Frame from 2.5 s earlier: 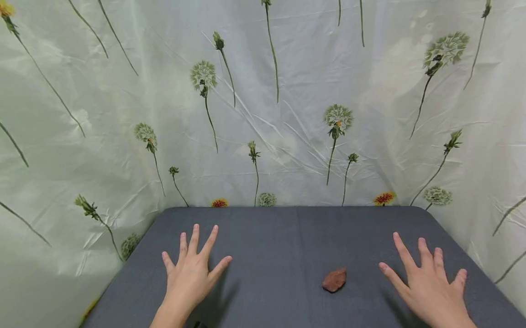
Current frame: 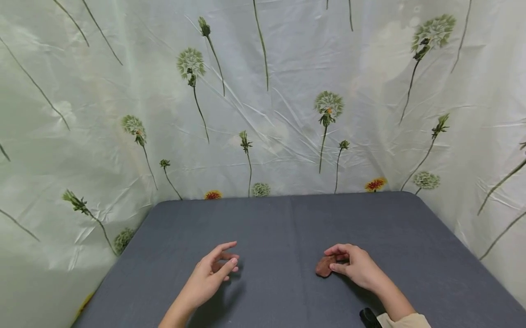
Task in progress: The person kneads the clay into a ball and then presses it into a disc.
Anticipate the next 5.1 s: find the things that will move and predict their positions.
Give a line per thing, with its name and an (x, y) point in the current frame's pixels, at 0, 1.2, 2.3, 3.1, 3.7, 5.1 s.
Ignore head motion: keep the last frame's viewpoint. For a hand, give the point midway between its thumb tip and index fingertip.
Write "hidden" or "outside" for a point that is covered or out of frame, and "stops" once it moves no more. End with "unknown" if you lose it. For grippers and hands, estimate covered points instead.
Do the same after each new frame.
reddish-brown lump of clay: (326, 265) (276, 245) (270, 247) (274, 245) (287, 238) (292, 244)
left hand: (235, 252) (269, 215) (256, 204) (254, 201) (268, 210) (275, 213)
right hand: (324, 263) (275, 238) (269, 231) (278, 217) (288, 207) (295, 205)

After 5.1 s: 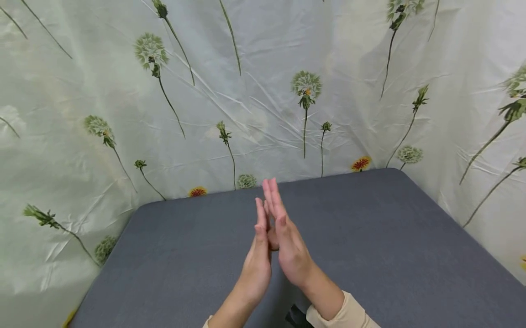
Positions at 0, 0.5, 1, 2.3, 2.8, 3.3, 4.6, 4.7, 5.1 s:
reddish-brown lump of clay: (273, 240) (252, 243) (271, 237) hidden (254, 254) hidden (269, 252) (278, 251) (255, 251)
left hand: (253, 207) (229, 198) (255, 206) unknown
right hand: (272, 197) (253, 215) (271, 199) unknown

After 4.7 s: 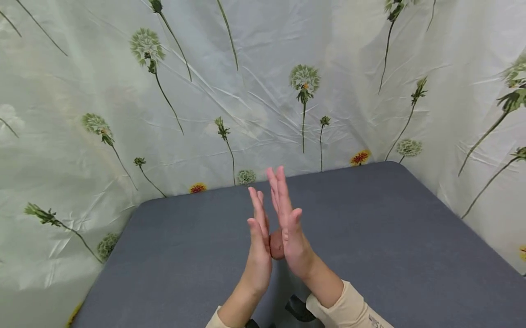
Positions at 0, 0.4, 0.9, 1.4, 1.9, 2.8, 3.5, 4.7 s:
reddish-brown lump of clay: (277, 245) (254, 246) (262, 246) (272, 253) (262, 253) (267, 244) (254, 246) (253, 241)
left hand: (239, 198) (217, 193) (221, 197) (232, 202) (231, 200) (228, 200) (209, 195) (218, 190)
right hand: (283, 189) (265, 201) (267, 200) (274, 195) (263, 209) (265, 191) (264, 193) (265, 187)

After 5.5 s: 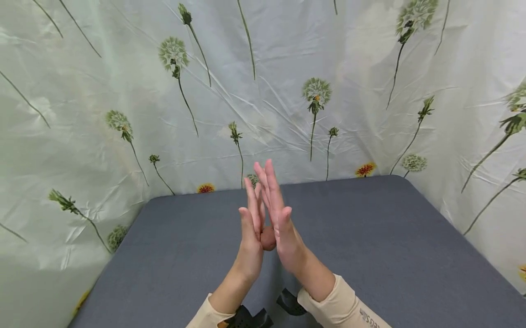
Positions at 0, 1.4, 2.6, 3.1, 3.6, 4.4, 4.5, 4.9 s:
reddish-brown lump of clay: (268, 239) (258, 236) (255, 239) (262, 242) (267, 240) (267, 237) (258, 238) (270, 239)
right hand: (273, 183) (262, 193) (256, 204) (265, 197) (270, 192) (276, 194) (271, 197) (276, 193)

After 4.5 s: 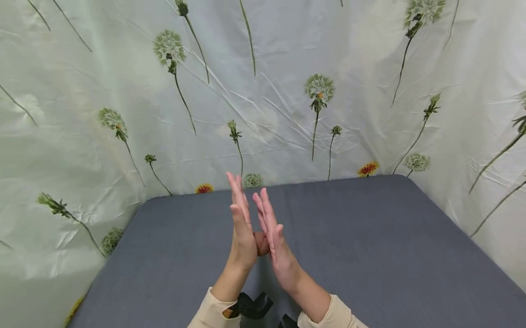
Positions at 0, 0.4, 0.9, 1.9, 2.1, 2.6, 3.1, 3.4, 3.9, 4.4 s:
reddish-brown lump of clay: (261, 244) (274, 246) (284, 240) (256, 241) (275, 238) (256, 237) (276, 235) (263, 237) (268, 236) (280, 233)
left hand: (232, 189) (244, 197) (250, 198) (225, 189) (247, 196) (225, 188) (247, 195) (234, 192) (238, 194) (251, 199)
right hand: (274, 200) (280, 196) (288, 191) (266, 208) (280, 196) (266, 203) (283, 190) (269, 201) (271, 196) (282, 189)

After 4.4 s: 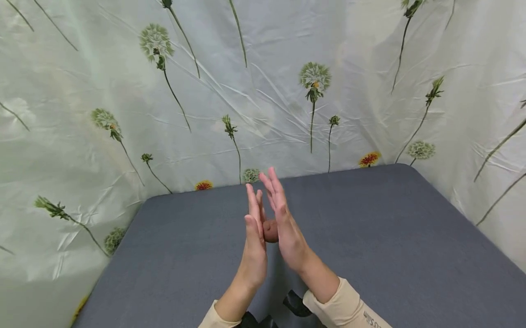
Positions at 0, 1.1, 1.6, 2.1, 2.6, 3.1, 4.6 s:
reddish-brown lump of clay: (271, 231) (251, 233) (266, 232) (263, 232) (260, 232) (275, 228) (272, 228)
left hand: (242, 197) (227, 190) (238, 195) (235, 193) (230, 191) (247, 198) (248, 200)
right hand: (273, 185) (254, 198) (266, 189) (255, 198) (258, 194) (272, 185) (270, 187)

